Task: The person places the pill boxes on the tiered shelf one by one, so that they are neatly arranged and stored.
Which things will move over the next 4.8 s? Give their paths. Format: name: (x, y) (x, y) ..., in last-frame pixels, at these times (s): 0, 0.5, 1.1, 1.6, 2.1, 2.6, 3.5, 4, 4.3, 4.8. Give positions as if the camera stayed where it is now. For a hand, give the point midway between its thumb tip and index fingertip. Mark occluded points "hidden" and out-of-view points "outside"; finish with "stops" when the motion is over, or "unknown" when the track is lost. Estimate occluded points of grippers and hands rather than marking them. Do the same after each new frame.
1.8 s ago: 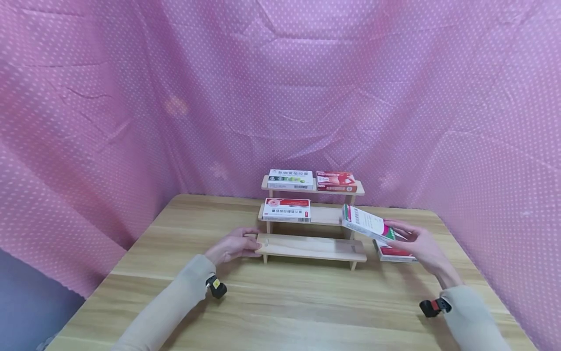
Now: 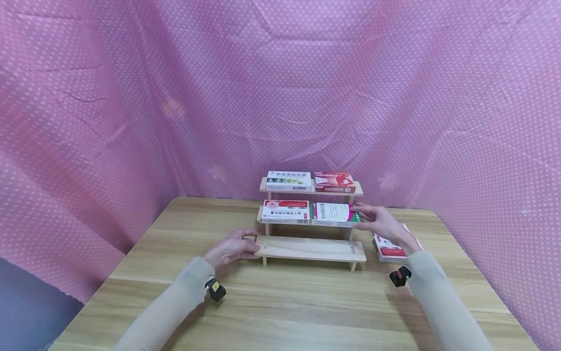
red and white pill box with pink flower: (395, 250) (395, 250) (395, 250) (395, 250) (395, 250) (400, 249) (396, 252) (385, 252) (379, 252) (367, 252)
right hand: (348, 217) (348, 215) (358, 211) (377, 225) (397, 239) (402, 248) (405, 257) unknown

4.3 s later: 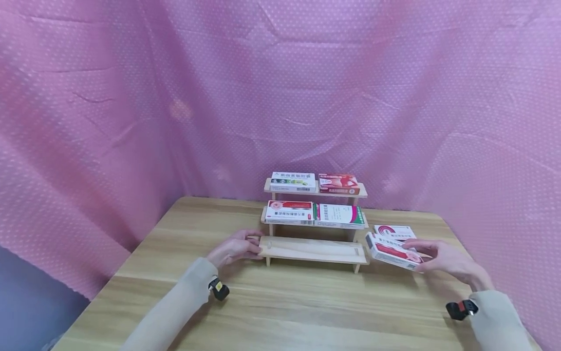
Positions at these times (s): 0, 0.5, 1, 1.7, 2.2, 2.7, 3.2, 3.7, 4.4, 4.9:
red and white pill box with pink flower: (383, 254) (371, 254) (353, 253) (327, 250) (306, 249) (293, 248) (289, 245) stops

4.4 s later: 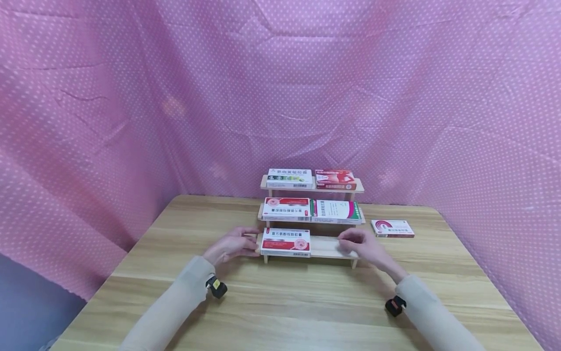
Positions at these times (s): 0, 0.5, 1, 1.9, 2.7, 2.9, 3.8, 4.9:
white pill box with red arcs: (393, 228) (393, 228) (392, 229) (389, 230) (385, 234) (384, 233) (374, 244) (340, 246)
right hand: (334, 240) (368, 239) (389, 229) (388, 237) (387, 241) (387, 240) (382, 250) (346, 249)

